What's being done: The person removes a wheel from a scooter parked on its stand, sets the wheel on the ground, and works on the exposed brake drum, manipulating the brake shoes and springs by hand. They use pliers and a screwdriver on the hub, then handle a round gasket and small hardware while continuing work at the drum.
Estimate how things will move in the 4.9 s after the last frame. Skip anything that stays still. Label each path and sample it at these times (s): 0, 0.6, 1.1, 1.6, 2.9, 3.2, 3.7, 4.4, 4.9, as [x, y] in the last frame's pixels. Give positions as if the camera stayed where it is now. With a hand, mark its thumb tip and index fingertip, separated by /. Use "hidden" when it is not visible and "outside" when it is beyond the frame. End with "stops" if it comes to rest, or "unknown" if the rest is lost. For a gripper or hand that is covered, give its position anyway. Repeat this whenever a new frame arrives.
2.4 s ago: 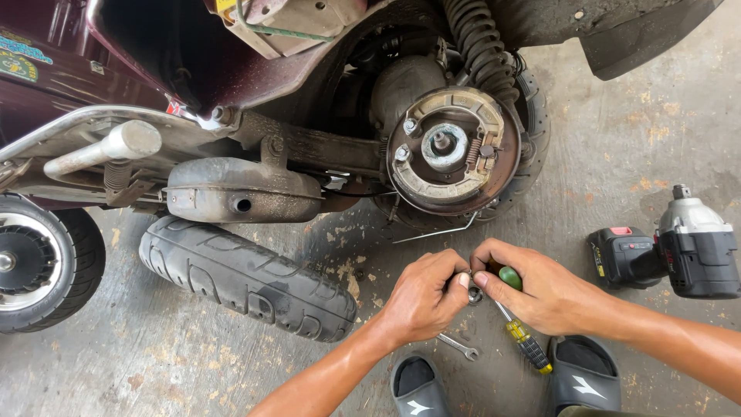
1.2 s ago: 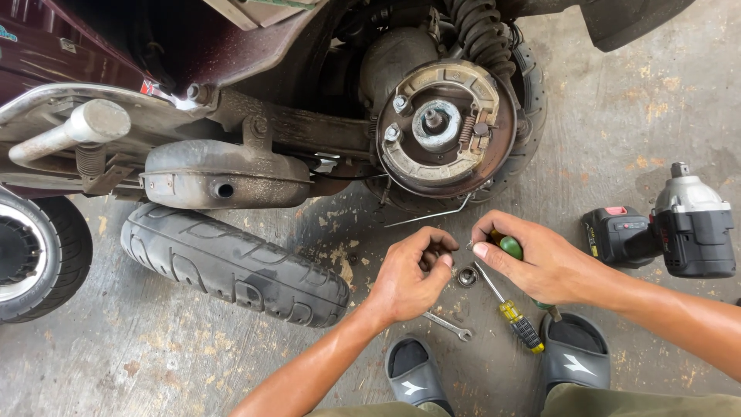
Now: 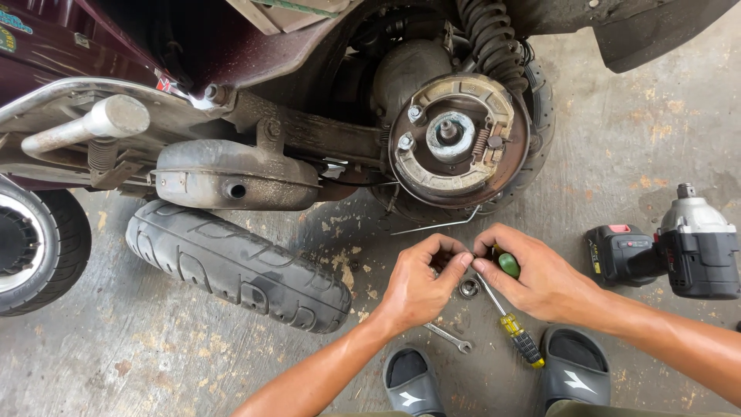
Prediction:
green and yellow pliers: [509, 265] [513, 277] [523, 262] [519, 260] [541, 303] [541, 306] [513, 264] [521, 260] [523, 260]
left hand: [465, 259]/[465, 259] [468, 273]/[469, 276] [456, 257]/[465, 262] [467, 261]/[467, 262] [472, 260]/[472, 258] [478, 260]/[473, 254] [467, 263]/[462, 259] [459, 259]/[465, 253] [451, 247]/[458, 262]
right hand: [483, 264]/[480, 258] [489, 278]/[484, 280] [491, 259]/[485, 261] [486, 264]/[483, 265] [483, 268]/[491, 277] [484, 269]/[494, 282] [483, 267]/[484, 270] [488, 258]/[488, 262] [488, 258]/[487, 261]

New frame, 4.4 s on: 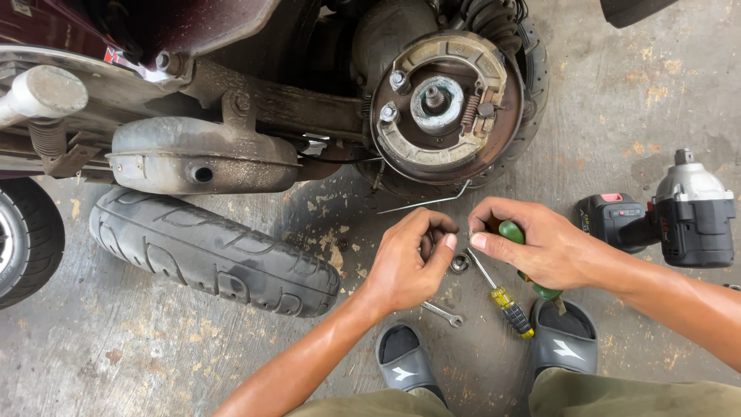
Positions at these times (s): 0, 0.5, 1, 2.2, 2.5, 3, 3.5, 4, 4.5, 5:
green and yellow pliers: [514, 236] [516, 236] [504, 244] [499, 236] [497, 239] [493, 241] [491, 224] [522, 221] [504, 261] [506, 141]
left hand: [449, 238]/[455, 231] [440, 226]/[447, 241] [455, 246]/[455, 247] [453, 232]/[460, 240] [451, 233]/[457, 240] [452, 244]/[456, 245] [445, 239]/[447, 239] [446, 250]/[450, 247] [352, 126]/[362, 112] [367, 117]/[373, 102]
right hand: [479, 236]/[479, 239] [480, 235]/[479, 239] [474, 240]/[468, 239] [484, 222]/[481, 221] [471, 228]/[471, 223] [470, 240]/[468, 235] [486, 229]/[485, 222] [505, 223]/[505, 202] [495, 261]/[481, 249] [518, 101]/[510, 56]

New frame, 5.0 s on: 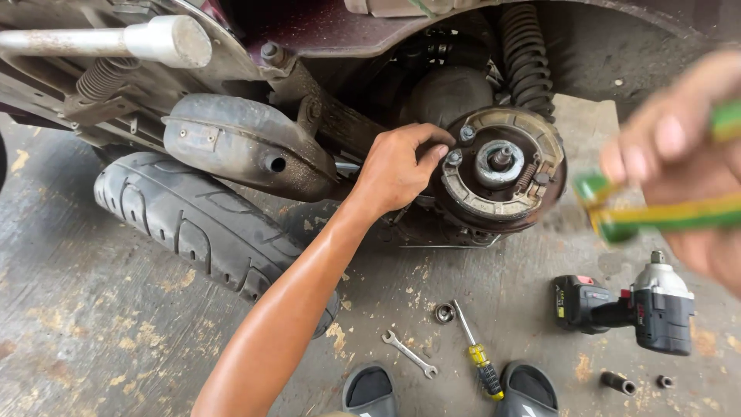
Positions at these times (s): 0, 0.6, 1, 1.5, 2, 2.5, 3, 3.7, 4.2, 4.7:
green and yellow pliers: [660, 197] [503, 87] [493, 86] [488, 92] [483, 103] [491, 93] [488, 95] [464, 97] [462, 111] [450, 116]
right hand: [700, 171]/[669, 142] [516, 44]/[545, 16] [505, 43]/[528, 15] [490, 51]/[521, 25] [488, 71]/[524, 55] [509, 79]/[516, 5] [507, 78]/[511, 18] [466, 53]/[477, 21] [479, 64]/[488, 32] [467, 76]/[473, 37]

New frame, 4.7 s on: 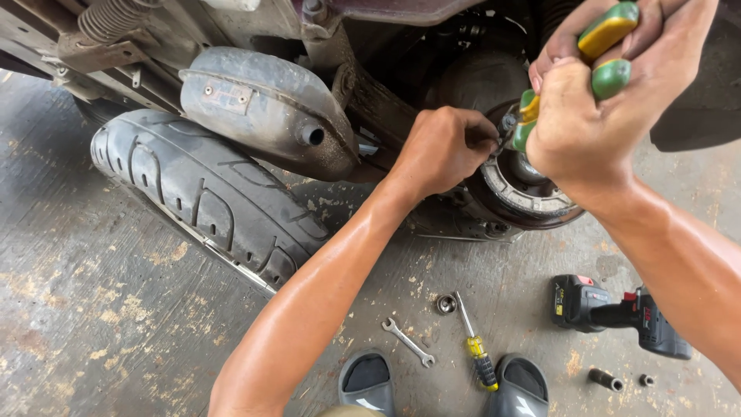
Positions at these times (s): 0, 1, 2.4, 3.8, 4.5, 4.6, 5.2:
green and yellow pliers: [538, 102] [633, 8] [516, 283] [727, 309] stops
left hand: [485, 150]/[492, 138] [497, 154]/[488, 150] [529, 276]/[535, 258] [512, 283]/[510, 284] [520, 284]/[519, 289] [512, 275]/[513, 282] [520, 284]/[516, 288]
right hand: [580, 58]/[624, 12] [591, 8]/outside [481, 293]/[494, 277] [519, 287]/[515, 291] [524, 288]/[524, 295] stops

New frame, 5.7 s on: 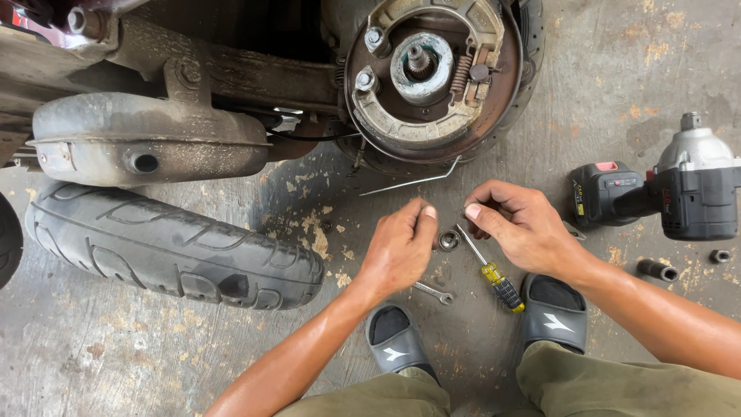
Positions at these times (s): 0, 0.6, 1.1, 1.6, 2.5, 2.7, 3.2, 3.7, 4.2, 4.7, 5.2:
yellow and black screwdriver: [491, 272] [491, 272] [491, 272] [491, 272] [491, 272] [485, 269] [515, 297] [402, 203] [351, 183] [366, 174] [399, 172]
left hand: [430, 214]/[438, 235] [426, 207]/[434, 224] [445, 219]/[451, 228] [437, 231]/[440, 220] [429, 227]/[430, 222] [419, 227]/[421, 224] [348, 176]/[361, 177] [335, 112]/[333, 84] [363, 120]/[349, 77] [358, 120]/[346, 70] [359, 121]/[367, 78]
right hand: [472, 210]/[468, 218] [464, 219]/[460, 225] [464, 227]/[463, 232] [471, 217]/[477, 213] [478, 227]/[494, 224] [481, 280]/[488, 246] [549, 294]/[508, 255] [537, 157]/[511, 93] [461, 167]/[467, 72] [458, 168]/[454, 96] [476, 175]/[457, 114]

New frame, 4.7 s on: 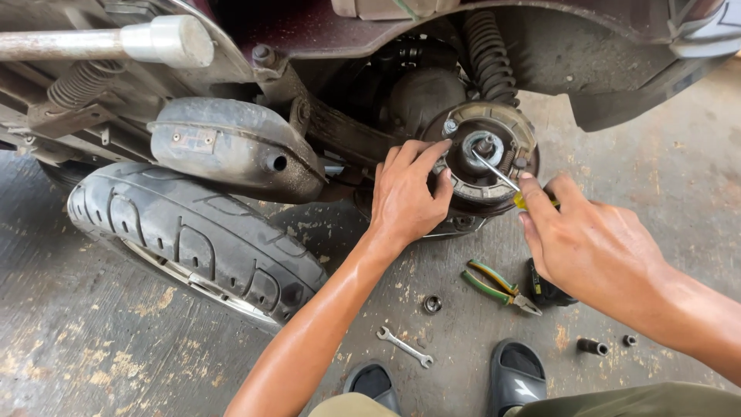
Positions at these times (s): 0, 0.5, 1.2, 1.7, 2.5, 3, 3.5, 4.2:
yellow and black screwdriver: [522, 198] [523, 205] [540, 203] [531, 273] [482, 297] [500, 284] stops
round blue-gray gasket: [483, 151] [483, 151] [487, 131] [441, 193] [459, 241] [474, 247] stops
left hand: [445, 177]/[446, 143] [444, 178]/[456, 152] [473, 132]/[472, 123] [429, 189]/[427, 185] [449, 239]/[444, 233] [466, 245]/[460, 237] [473, 248]/[467, 240] [467, 251]/[458, 245]
right hand: [531, 216]/[533, 173] [532, 225]/[529, 185] [545, 220]/[553, 184] [525, 289]/[530, 264] [481, 285]/[478, 275] [511, 255]/[504, 242] [500, 252]/[499, 254] [506, 251]/[502, 247]

